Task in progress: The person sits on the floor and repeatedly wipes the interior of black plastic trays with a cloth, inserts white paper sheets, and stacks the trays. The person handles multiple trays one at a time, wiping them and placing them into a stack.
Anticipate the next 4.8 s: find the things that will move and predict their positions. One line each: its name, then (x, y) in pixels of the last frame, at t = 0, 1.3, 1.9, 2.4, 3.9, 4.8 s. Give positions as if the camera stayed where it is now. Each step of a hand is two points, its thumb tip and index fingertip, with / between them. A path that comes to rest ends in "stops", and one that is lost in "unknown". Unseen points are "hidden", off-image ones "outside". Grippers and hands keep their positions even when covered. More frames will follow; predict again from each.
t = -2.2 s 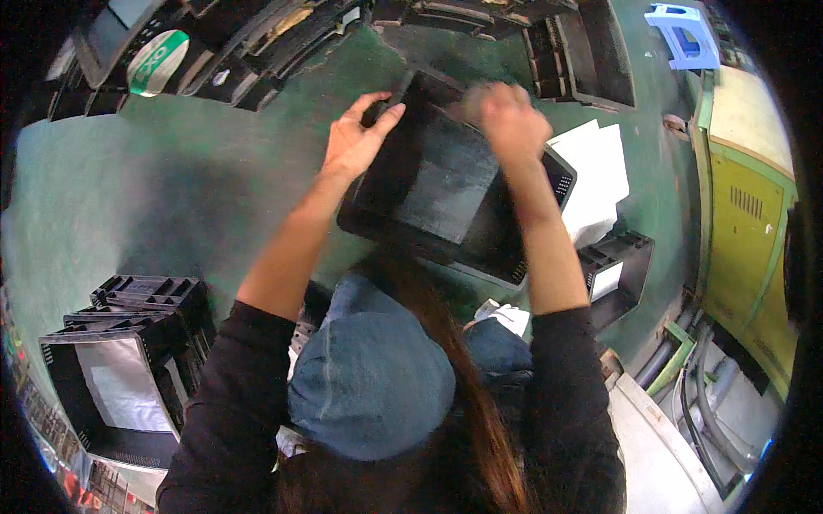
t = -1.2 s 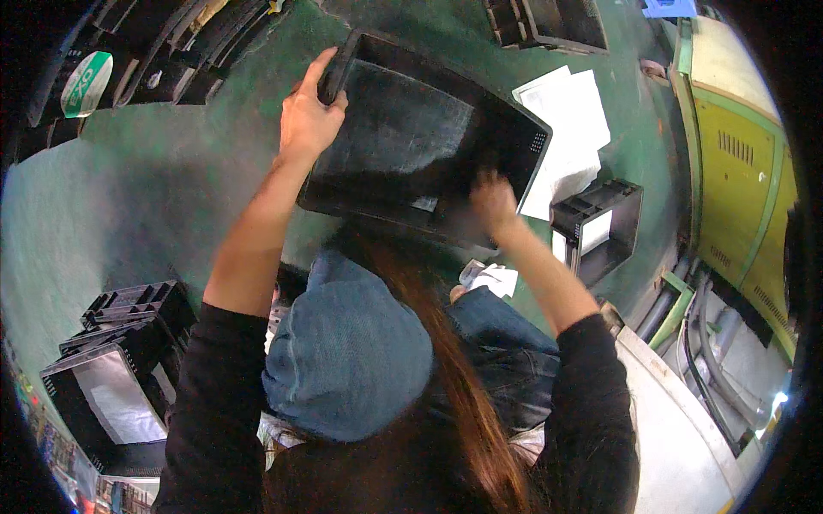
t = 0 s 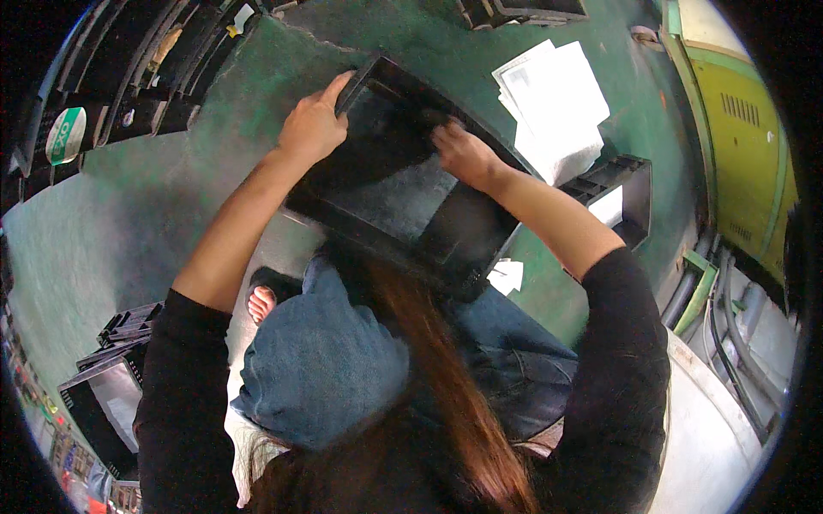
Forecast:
black plastic tray: (405, 180) (412, 135) (418, 136) (418, 136) (421, 115) hidden
gray-brown wiping cloth: (437, 127) (333, 182) (251, 196) (233, 162) (232, 267) (137, 175)
white paper sheet: (561, 96) (561, 96) (560, 91) (611, 51) (396, 118) hidden
left hand: (340, 115)/(346, 71) (313, 72)/(292, 48) (256, 61)/(273, 72) (205, 37)/(238, 35) (105, 112)/(164, 86) (113, 135)/(79, 125)
right hand: (451, 159)/(449, 150) (337, 187)/(338, 174) (544, 137)/(544, 150) (545, 154)/(555, 143) (511, 167)/(506, 162) unknown

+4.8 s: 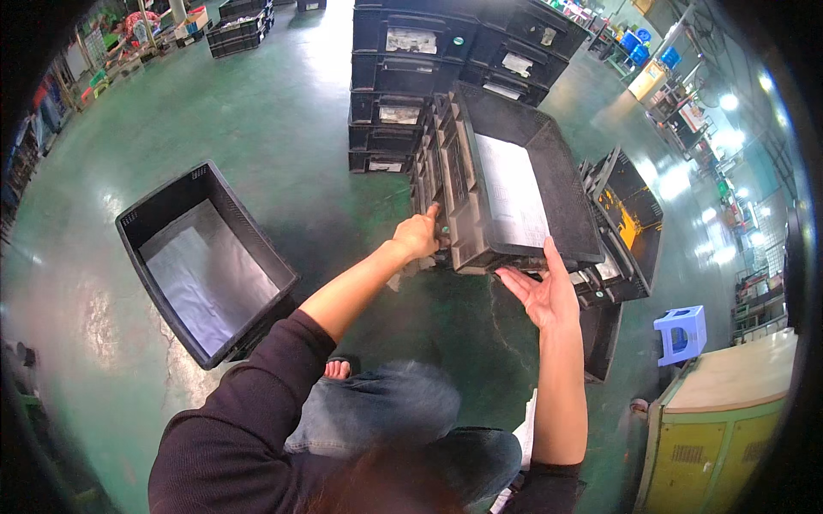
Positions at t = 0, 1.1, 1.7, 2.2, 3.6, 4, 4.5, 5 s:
black plastic tray: (517, 182) (517, 155) (508, 143) stops
black plastic tray: (534, 504) (534, 504) (537, 502) (570, 503) (561, 391) (561, 386) (559, 399) (560, 393)
gray-brown wiping cloth: (414, 263) (411, 259) (356, 271) (497, 353) (514, 366) (514, 359) (517, 367) (515, 367)
white paper sheet: (509, 193) (514, 151) hidden hidden hidden hidden hidden hidden
white paper label: hidden hidden hidden (584, 511) (590, 407) (596, 415) (586, 419) (586, 420)
left hand: (436, 241)/(431, 205) (439, 233)/(423, 206) (392, 253)/(389, 240) (534, 355)/(521, 348) (561, 379)/(542, 365) (563, 369)/(543, 358) (559, 382)/(539, 369) (560, 381)/(543, 367)
right hand: (548, 241)/(528, 252) (527, 177)/(507, 193) (507, 495)/(524, 500) outside (559, 415)/(566, 410) (585, 416)/(586, 415) (584, 421)/(581, 416) (581, 414)/(584, 416)

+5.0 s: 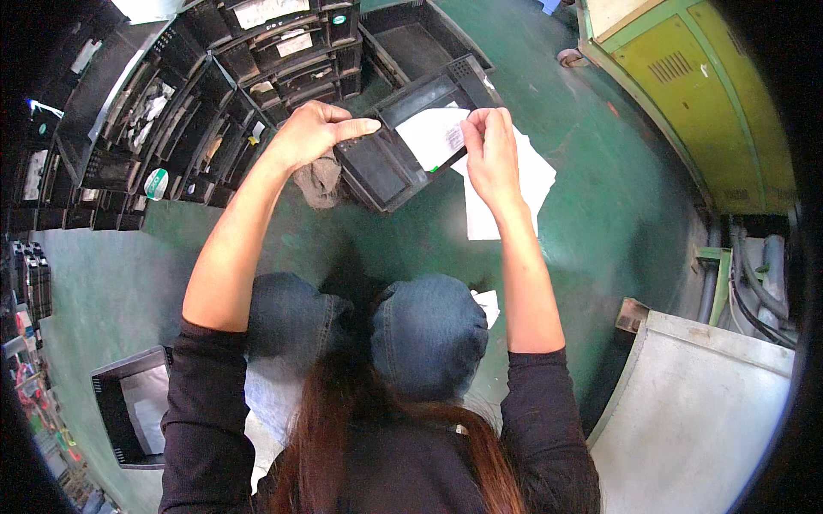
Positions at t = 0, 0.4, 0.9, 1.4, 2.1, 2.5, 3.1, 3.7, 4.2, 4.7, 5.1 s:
black plastic tray: (418, 134) (423, 139) (432, 138) (414, 127) (415, 138) (424, 191) (358, 197) (335, 212) (359, 212) (370, 211) (376, 214)
gray-brown wiping cloth: (319, 181) (320, 183) (315, 180) (312, 176) (319, 183) (308, 209) (310, 221) (311, 231) (308, 243) (330, 241) (348, 243)
white paper sheet: hidden hidden hidden hidden hidden hidden (361, 204) (346, 261) hidden hidden hidden
white paper label: (432, 136) (536, 114) (479, 311) stops
small white label scrap: hidden (451, 118) (445, 113) (466, 88) (446, 118) (483, 298) hidden hidden hidden hidden hidden
printed white paper label: hidden hidden hidden hidden hidden hidden hidden (370, 198) (384, 218) (430, 234) (503, 285)
left hand: (378, 132)/(358, 138) (376, 128)/(359, 143) (368, 126)/(354, 139) (365, 119)/(346, 131) (378, 129)/(356, 141) (366, 197)/(327, 176) (272, 241)/(276, 225) (353, 172)/(347, 179) (369, 184)/(365, 188) (388, 189)/(388, 193) (408, 194)/(404, 197)
right hand: (467, 124)/(474, 123) (573, 132)/(571, 132) (505, 275)/(509, 263) (480, 94)/(475, 87) (456, 120)/(454, 113) (496, 293)/(497, 291) (450, 197)/(464, 186) (382, 250)/(388, 241) (390, 181)/(392, 170) (455, 242)/(464, 239) (525, 271)/(527, 269)

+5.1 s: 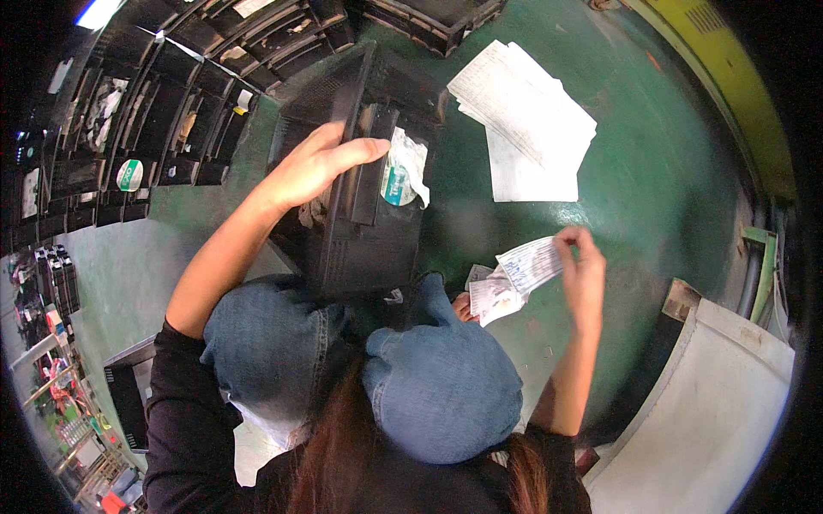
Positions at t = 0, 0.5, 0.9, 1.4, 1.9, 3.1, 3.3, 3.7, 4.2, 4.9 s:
black plastic tray: (358, 173) (359, 161) (358, 169) (358, 169) (358, 169) (387, 158) (395, 150) (437, 99) (393, 148) (386, 143)
gray-brown wiping cloth: (314, 213) (426, 186) (276, 200) (229, 294) (247, 276) (190, 237) (170, 230) (145, 236) (207, 103) (327, 137)
white paper sheet: hidden (358, 165) (360, 174) (355, 146) (520, 134) (539, 121) stops
printed white paper label: (531, 262) (490, 287) stops
left hand: (385, 142)/(389, 148) (465, 148)/(442, 148) (290, 148)/(297, 155) (209, 257)/(218, 251) (241, 293)/(241, 271) (154, 233)/(163, 230) (143, 214)/(150, 205) (95, 196)/(106, 184) unknown
right hand: (561, 243)/(563, 240) (520, 227)/(524, 209) (403, 146)/(402, 133) (410, 140)/(415, 127) (512, 147)/(535, 118) (480, 171)/(457, 182) (479, 175)/(454, 183) (509, 140)/(509, 138) (436, 203)/(444, 191) (332, 166)/(318, 135)

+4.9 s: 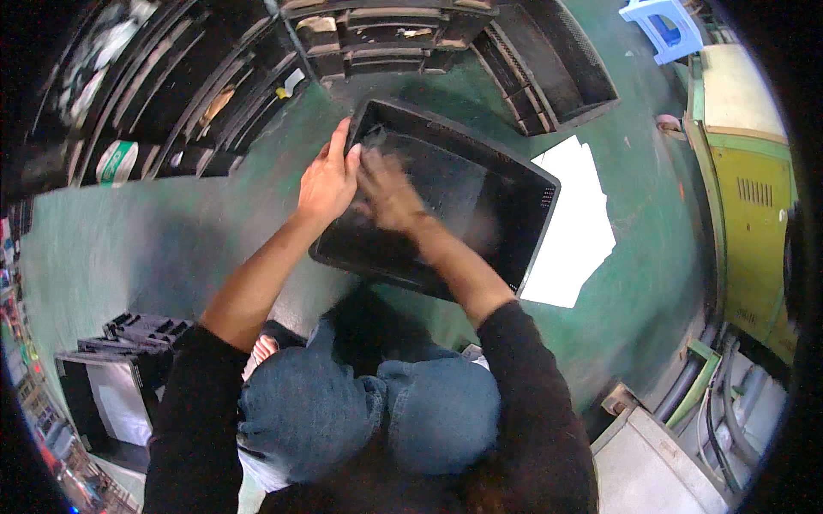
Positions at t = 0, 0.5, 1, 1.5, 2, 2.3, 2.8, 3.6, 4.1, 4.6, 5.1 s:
black plastic tray: (435, 203) (435, 203) (439, 203) (433, 205) (432, 203) (435, 205) (430, 202) (437, 225) (444, 225) (448, 246) (454, 230)
gray-brown wiping cloth: (373, 167) (468, 174) (488, 186) (446, 256) (381, 145) (415, 222) (377, 249) (391, 172) (505, 211) (421, 223) (372, 241)
left hand: (356, 149)/(345, 120) (358, 154)/(347, 124) (357, 149)/(346, 121) (357, 150)/(346, 120) (357, 148)/(343, 118) (357, 147)/(346, 118) (358, 144)/(346, 117) (378, 146)/(370, 120) (378, 144)/(369, 120) (361, 176)/(355, 151) (366, 161)/(345, 130)
right hand: (366, 202)/(365, 162) (463, 192)/(470, 174) (491, 197)/(489, 173) (458, 277)/(456, 269) (389, 152)/(392, 146) (429, 231)/(428, 221) (367, 243)/(379, 249) (390, 182)/(386, 172) (503, 227)/(504, 207) (423, 221)/(428, 217) (381, 253)/(377, 233)

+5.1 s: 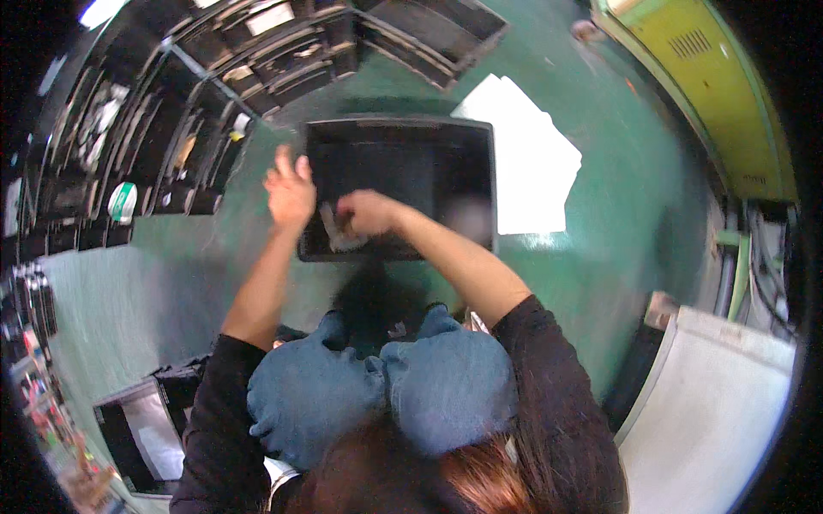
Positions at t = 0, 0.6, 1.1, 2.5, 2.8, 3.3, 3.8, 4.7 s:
black plastic tray: (399, 188) (399, 188) (399, 188) (392, 189) (413, 139) hidden hidden hidden
gray-brown wiping cloth: (341, 225) (309, 210) (327, 229) (187, 305) (154, 307) (111, 302) (118, 412) (117, 338)
white paper sheet: (534, 164) (524, 185) (597, 135) (389, 194) (399, 154) hidden hidden hidden
left hand: (307, 158)/(286, 142) (310, 205)/(305, 193) (336, 219)/(322, 206) (184, 288)/(185, 277) (145, 290)/(147, 275) (99, 298)/(102, 272) (107, 404)/(107, 391) (102, 333)/(107, 317)
right hand: (351, 232)/(345, 219) (550, 199)/(558, 195) (568, 164)/(570, 156) (475, 194)/(496, 180) (532, 165)/(526, 160) unknown

